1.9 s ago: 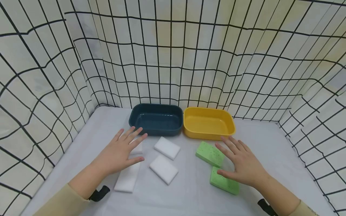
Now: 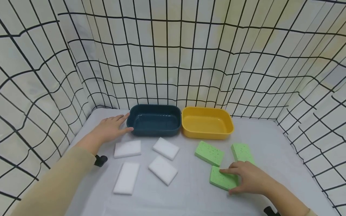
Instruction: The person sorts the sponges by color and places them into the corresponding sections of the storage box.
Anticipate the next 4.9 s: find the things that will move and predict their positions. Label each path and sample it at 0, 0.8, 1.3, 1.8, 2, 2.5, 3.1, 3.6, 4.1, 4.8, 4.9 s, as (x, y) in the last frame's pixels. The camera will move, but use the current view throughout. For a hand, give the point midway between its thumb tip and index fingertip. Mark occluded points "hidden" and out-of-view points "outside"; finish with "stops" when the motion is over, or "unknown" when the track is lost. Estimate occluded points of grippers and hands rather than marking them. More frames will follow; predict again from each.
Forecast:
green sponge: (224, 179) (225, 178) (224, 172) (219, 161) (214, 154) (204, 142) (182, 128) (165, 119) (150, 120) (145, 123) (146, 123)
right hand: (216, 181) (219, 179) (218, 173) (214, 163) (210, 156) (199, 144) (178, 130) (160, 120) (145, 121) (141, 123) (142, 122)

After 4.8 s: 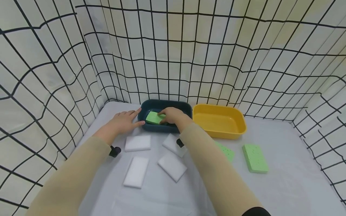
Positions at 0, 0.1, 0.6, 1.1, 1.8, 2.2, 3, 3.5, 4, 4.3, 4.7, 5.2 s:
green sponge: (227, 152) (227, 152) (227, 152) (227, 152) (227, 152) (227, 152) (226, 155) (224, 154) (223, 150) (222, 149) (215, 141) (201, 127)
right hand: (152, 119) (153, 118) (156, 113) (170, 115) (212, 135) (221, 146) (215, 156) (215, 156) (216, 153) (215, 151) (209, 144) (196, 129)

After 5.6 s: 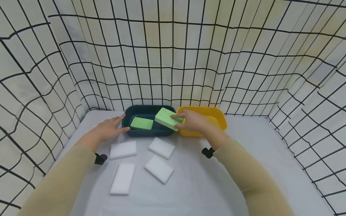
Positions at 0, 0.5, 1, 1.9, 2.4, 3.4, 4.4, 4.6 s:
green sponge: (169, 119) (162, 117) (159, 119) (161, 121) stops
green sponge: (240, 144) (240, 144) (240, 144) (240, 144) (240, 144) (240, 144) (237, 151) (237, 151)
right hand: (166, 122) (158, 119) (157, 121) (158, 120) (167, 120) (215, 139) (227, 153) (227, 154)

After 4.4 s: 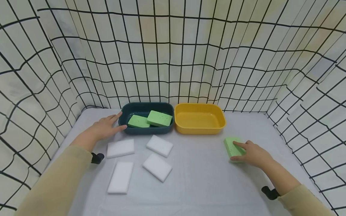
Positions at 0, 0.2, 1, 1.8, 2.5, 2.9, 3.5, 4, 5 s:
green sponge: (236, 149) (236, 149) (225, 150) (222, 147) (205, 133) (180, 122) (151, 117) (140, 121) (133, 121)
right hand: (225, 151) (225, 151) (221, 154) (219, 151) (203, 137) (179, 127) (149, 120) (138, 123) (131, 124)

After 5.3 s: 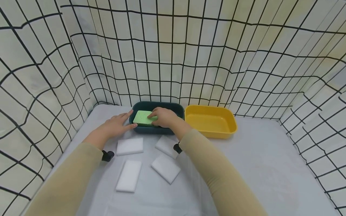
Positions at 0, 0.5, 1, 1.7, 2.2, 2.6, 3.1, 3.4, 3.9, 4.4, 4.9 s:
right hand: (144, 121) (142, 121) (144, 119) (156, 117) (174, 117) (200, 119) (227, 122) (228, 122) (225, 123) stops

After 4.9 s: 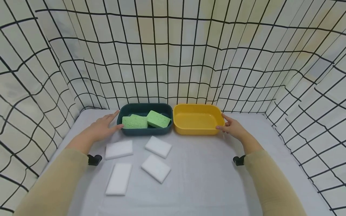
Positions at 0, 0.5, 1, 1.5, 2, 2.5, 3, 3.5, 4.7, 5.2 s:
white sponge: (156, 169) (156, 169) (156, 169) (156, 169) (157, 167) (158, 168) (158, 168) (160, 160) (184, 121) (193, 118)
left hand: (116, 117) (114, 122) (125, 138) (143, 160) (145, 164) (145, 164) (144, 164) (147, 158) (170, 122) (180, 118)

